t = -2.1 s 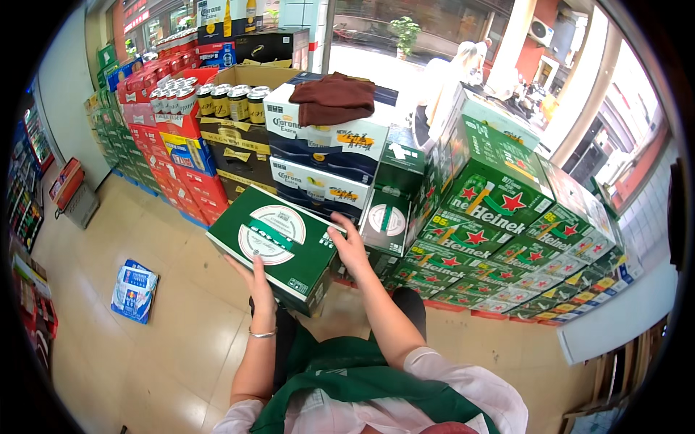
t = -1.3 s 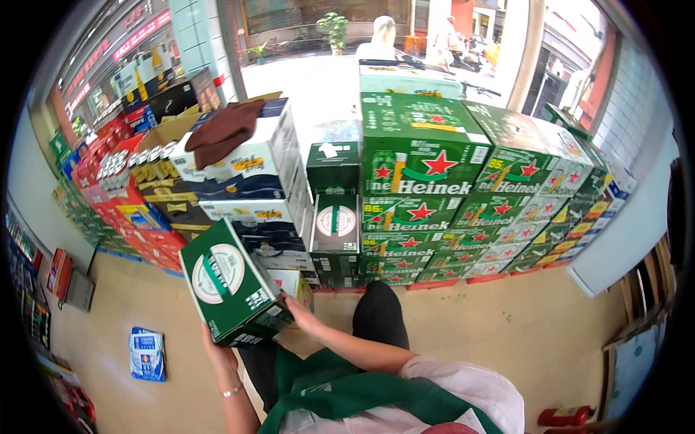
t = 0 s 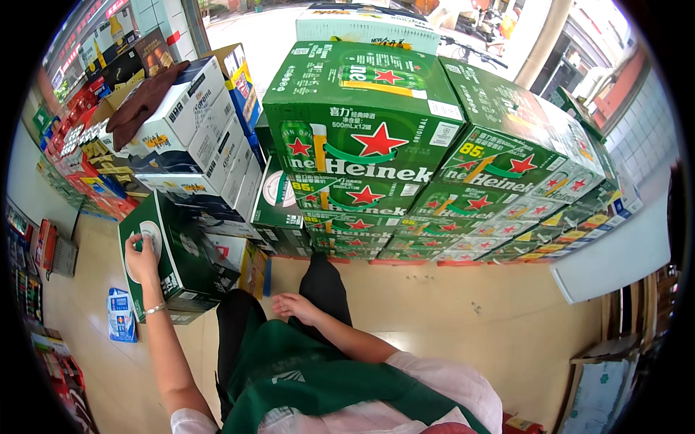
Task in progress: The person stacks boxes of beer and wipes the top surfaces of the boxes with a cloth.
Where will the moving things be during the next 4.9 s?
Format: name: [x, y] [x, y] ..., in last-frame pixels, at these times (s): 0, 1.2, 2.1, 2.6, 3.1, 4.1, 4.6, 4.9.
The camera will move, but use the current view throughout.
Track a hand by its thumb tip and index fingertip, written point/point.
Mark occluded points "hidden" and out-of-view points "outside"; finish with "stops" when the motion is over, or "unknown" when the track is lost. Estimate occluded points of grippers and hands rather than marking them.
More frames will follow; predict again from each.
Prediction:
green beer carton with strap handle: [174, 256] [187, 272] [280, 276] [273, 265] [259, 251] [263, 231] [252, 229] [254, 218]
left hand: [143, 236]/[139, 238] [180, 276]/[184, 284] [252, 309]/[254, 319] [258, 288]/[259, 294] [230, 262]/[236, 272] [254, 260]/[252, 247] [230, 276]/[222, 259] [223, 252]/[226, 245]
right hand: [279, 296]/[271, 299] [263, 278]/[246, 300] [298, 280]/[285, 284] [284, 284]/[271, 286] [299, 275]/[280, 287] [309, 274]/[287, 287] [270, 280]/[274, 265] [274, 263]/[271, 259]

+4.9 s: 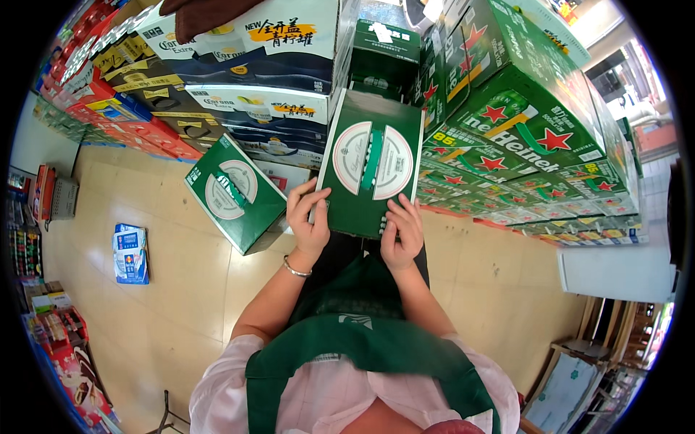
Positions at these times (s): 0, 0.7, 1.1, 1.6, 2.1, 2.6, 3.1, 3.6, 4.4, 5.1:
green beer carton with strap handle: [371, 163] [380, 119] [379, 127] [370, 123] [379, 138] [372, 167] [360, 174] [378, 167] [374, 151] [376, 157]
left hand: [322, 200]/[327, 191] [339, 137]/[342, 127] [352, 165]/[348, 134] [337, 191]/[335, 172] [358, 194]/[359, 198] [340, 219]/[346, 234] [330, 226]/[345, 241] [362, 152]/[360, 130] [360, 178]/[368, 168] [370, 143]/[381, 129]
right hand: [391, 218]/[389, 214] [410, 163]/[410, 151] [396, 148]/[405, 138] [381, 108]/[383, 104] [383, 149]/[388, 147] [359, 200]/[360, 199] [348, 232]/[347, 226] [389, 165]/[400, 144] [388, 191]/[396, 172] [381, 163]/[382, 143]

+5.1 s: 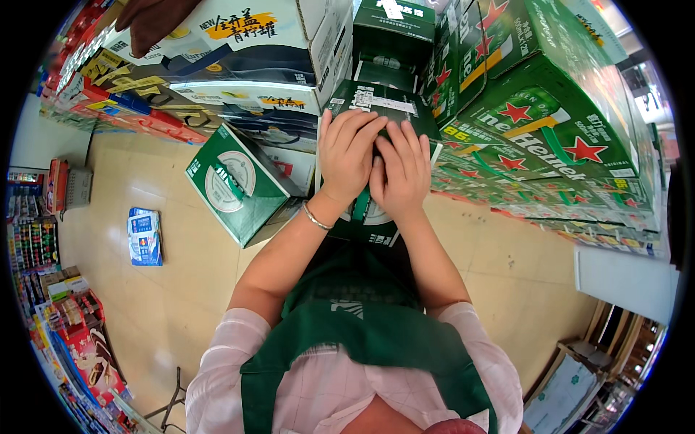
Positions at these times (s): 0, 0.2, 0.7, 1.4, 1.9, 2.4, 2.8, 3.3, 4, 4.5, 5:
green beer carton with strap handle: [376, 152] [376, 168] [378, 150] [382, 136] [383, 137] [381, 136] [379, 139] [379, 139] [387, 119] [385, 119] [381, 116]
left hand: [370, 136]/[381, 121] [378, 119]/[386, 103] [385, 78]/[389, 68] [385, 63]/[382, 56] [388, 67]/[384, 54] [389, 79]/[385, 54] [385, 93]/[383, 63] [379, 113]/[376, 81] [386, 78]/[379, 55] [386, 68]/[378, 48] [387, 57]/[380, 44]
right hand: [382, 158]/[382, 137] [389, 136]/[390, 111] [394, 94]/[396, 72] [393, 76]/[401, 59] [396, 74]/[404, 58] [400, 79]/[408, 62] [398, 85]/[407, 61] [389, 100]/[403, 73] [395, 68]/[409, 52] [394, 62]/[406, 46] [393, 55]/[401, 50]

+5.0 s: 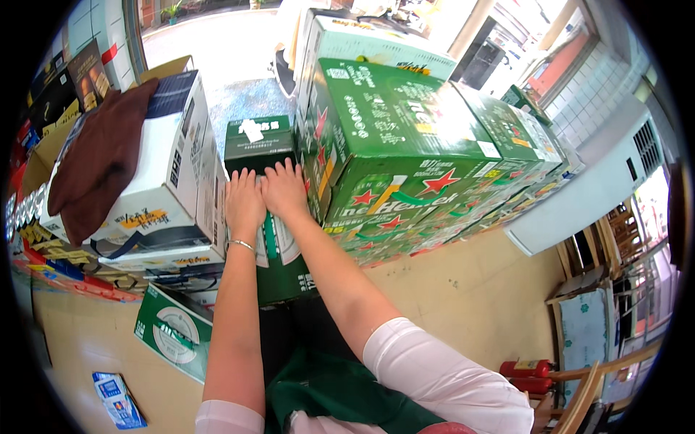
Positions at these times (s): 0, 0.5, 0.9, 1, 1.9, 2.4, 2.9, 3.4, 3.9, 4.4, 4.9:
green beer carton with strap handle: [274, 237] [272, 243] [273, 253] [273, 251] [266, 223] [263, 210] [265, 211] [263, 209] [264, 221] [265, 222] [264, 217]
left hand: [259, 183]/[251, 172] [257, 193]/[253, 181] [257, 203]/[251, 184] [258, 212]/[251, 191] [272, 277]/[263, 259] [273, 256]/[264, 232] [270, 254]/[263, 227] [269, 249]/[262, 224] [255, 250]/[259, 228] [244, 256]/[258, 230] [267, 245]/[259, 230]
right hand: [264, 179]/[269, 170] [263, 188]/[271, 181] [264, 195]/[272, 177] [265, 199]/[273, 178] [290, 262]/[289, 252] [280, 232]/[280, 226] [277, 230]/[280, 221] [274, 229]/[274, 215] [275, 234]/[274, 214] [279, 243]/[273, 212] [276, 242]/[273, 212]

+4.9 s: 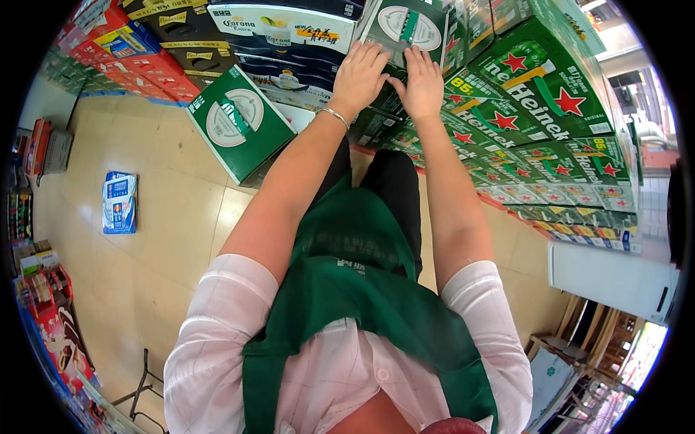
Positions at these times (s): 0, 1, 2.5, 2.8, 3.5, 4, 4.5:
left hand: [386, 73]/[389, 54] [395, 67]/[396, 48] [372, 73]/[393, 52] [373, 77]/[392, 53] [284, 209]/[284, 206] [261, 192]/[269, 194] [265, 193]/[278, 195]
right hand: [393, 78]/[409, 50] [393, 75]/[407, 51] [394, 74]/[409, 52] [392, 74]/[408, 51] [351, 94]/[362, 68] [238, 118]/[246, 114] [238, 108]/[234, 118]

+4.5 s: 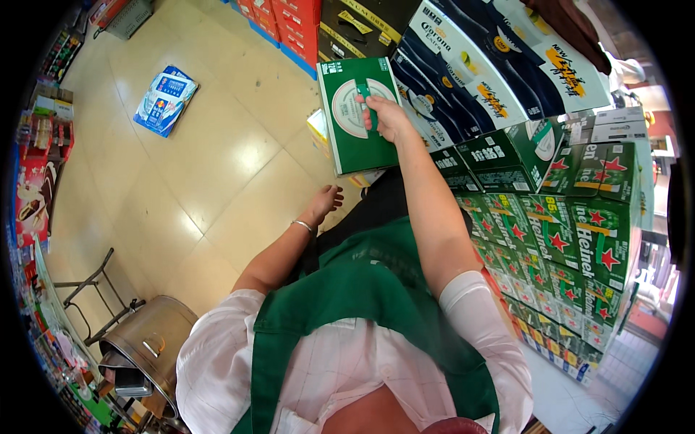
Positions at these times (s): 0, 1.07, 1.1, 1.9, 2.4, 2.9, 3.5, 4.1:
green beer carton with strap handle: [362, 114] [326, 154] [326, 153] [501, 242] [511, 208] [537, 209] [560, 187] [551, 152]
left hand: [334, 183]/[341, 189] [322, 177]/[334, 176] [323, 176]/[335, 175] [445, 175]/[454, 187] [455, 147]/[455, 162] [476, 174]/[485, 188] [461, 151]/[461, 169] [515, 157]/[530, 101]
right hand: [366, 97]/[356, 102] [322, 155]/[326, 168] [325, 157]/[328, 170] [478, 302]/[482, 289] [512, 261]/[514, 249] [559, 215]/[551, 237] [619, 136]/[603, 139] [600, 102]/[597, 109]

